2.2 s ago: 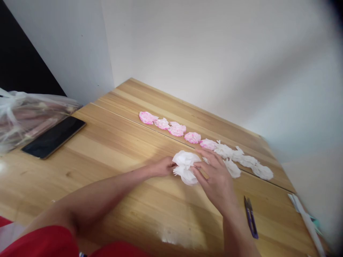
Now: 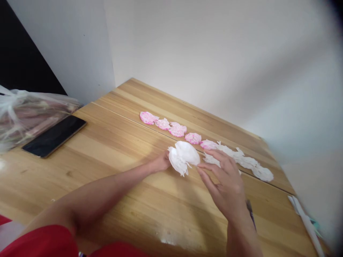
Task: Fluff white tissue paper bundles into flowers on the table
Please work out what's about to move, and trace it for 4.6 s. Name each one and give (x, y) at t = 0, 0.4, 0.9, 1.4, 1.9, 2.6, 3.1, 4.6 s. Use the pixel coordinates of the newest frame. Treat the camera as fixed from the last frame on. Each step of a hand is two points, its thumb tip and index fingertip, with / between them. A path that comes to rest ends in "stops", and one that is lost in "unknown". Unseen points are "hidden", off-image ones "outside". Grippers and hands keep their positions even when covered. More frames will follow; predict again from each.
white tissue paper flower: (183, 156) (185, 161) (184, 162) (186, 159) (187, 161) (226, 140) (223, 132) (223, 121)
right hand: (201, 168)/(198, 166) (198, 164)/(196, 164) (189, 167)/(185, 164) (200, 166)/(197, 162) (191, 164)/(188, 161) (238, 138)/(231, 144) (245, 144)/(242, 141) (265, 154)/(260, 152)

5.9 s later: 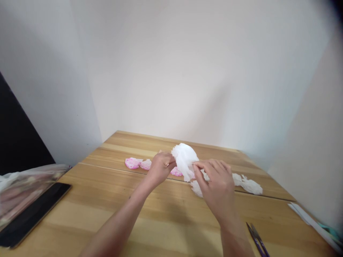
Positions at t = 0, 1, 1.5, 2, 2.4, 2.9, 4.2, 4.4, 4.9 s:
white tissue paper flower: (185, 159) (181, 154) (182, 156) (181, 156) (182, 157) (180, 155) (181, 154) (178, 150) (187, 166)
right hand: (196, 166)/(194, 169) (198, 166)/(197, 165) (191, 168)/(188, 167) (187, 168)/(185, 163) (187, 168)/(185, 169) (197, 169)/(194, 167) (190, 168)/(190, 165) (203, 161)/(201, 156) (190, 175)/(182, 167)

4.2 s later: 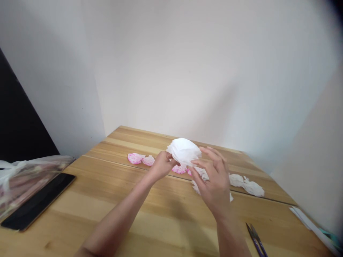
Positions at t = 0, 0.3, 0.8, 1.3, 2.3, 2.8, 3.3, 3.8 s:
white tissue paper flower: (184, 151) (181, 148) (189, 164) (192, 168) (192, 169) (192, 170) (199, 158) (197, 161)
left hand: (178, 160)/(180, 165) (177, 157)/(176, 161) (185, 169)/(184, 171) (188, 169)/(179, 172) (186, 171)/(185, 173) (188, 173)/(188, 172) (188, 163)/(181, 174) (193, 169)/(190, 173)
right hand: (193, 166)/(193, 163) (206, 160)/(205, 155) (193, 173)/(185, 165) (190, 173)/(192, 153) (192, 173)/(188, 160) (191, 172)/(186, 162) (194, 160)/(190, 157) (192, 162)/(188, 166)

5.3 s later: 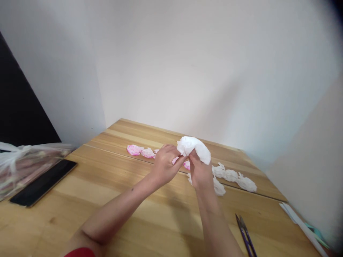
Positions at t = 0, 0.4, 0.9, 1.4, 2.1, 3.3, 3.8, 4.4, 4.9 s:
white tissue paper flower: (194, 148) (195, 154) (195, 166) (198, 170) (199, 168) (192, 173) (191, 175) (191, 176) (191, 167)
left hand: (187, 156)/(183, 162) (186, 159)/(179, 166) (184, 167)/(176, 173) (183, 169)/(175, 177) (197, 177)/(193, 179) (188, 178)/(192, 169) (185, 181)/(192, 166) (186, 181)/(192, 169) (188, 172)/(191, 161)
right hand: (189, 150)/(187, 145) (189, 154)/(188, 149) (188, 166)/(192, 164) (189, 170)/(192, 167) (195, 169)/(195, 172) (204, 177)/(199, 165) (203, 181)/(199, 169) (199, 182)/(198, 174) (201, 180)/(207, 161)

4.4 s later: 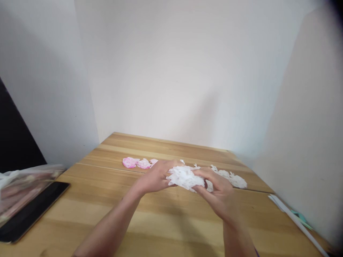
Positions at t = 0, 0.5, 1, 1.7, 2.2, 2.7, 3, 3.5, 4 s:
white tissue paper flower: (185, 177) (185, 169) (187, 165) (188, 170) (188, 174) (188, 180) (188, 182) (187, 173) (188, 176)
left hand: (182, 183)/(186, 171) (182, 174)/(184, 164) (184, 169)/(184, 159) (187, 176)/(187, 167) (186, 176)/(186, 177) (183, 175)/(184, 178) (182, 176)/(180, 181) (183, 172)/(173, 178) (185, 174)/(174, 180)
right hand: (193, 181)/(190, 174) (194, 179)/(196, 162) (186, 172)/(188, 167) (193, 174)/(191, 165) (192, 175)/(187, 167) (193, 176)/(187, 170) (193, 176)/(186, 173) (189, 175)/(188, 160) (189, 176)/(185, 163)

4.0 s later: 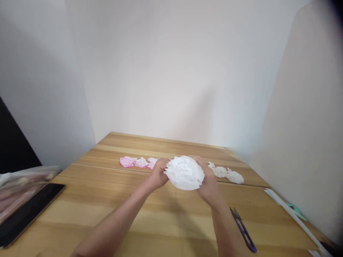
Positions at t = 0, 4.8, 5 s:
white tissue paper flower: (184, 173) (163, 190) (162, 194)
right hand: (185, 173)/(181, 160) (163, 195)/(163, 186) (160, 199)/(162, 187)

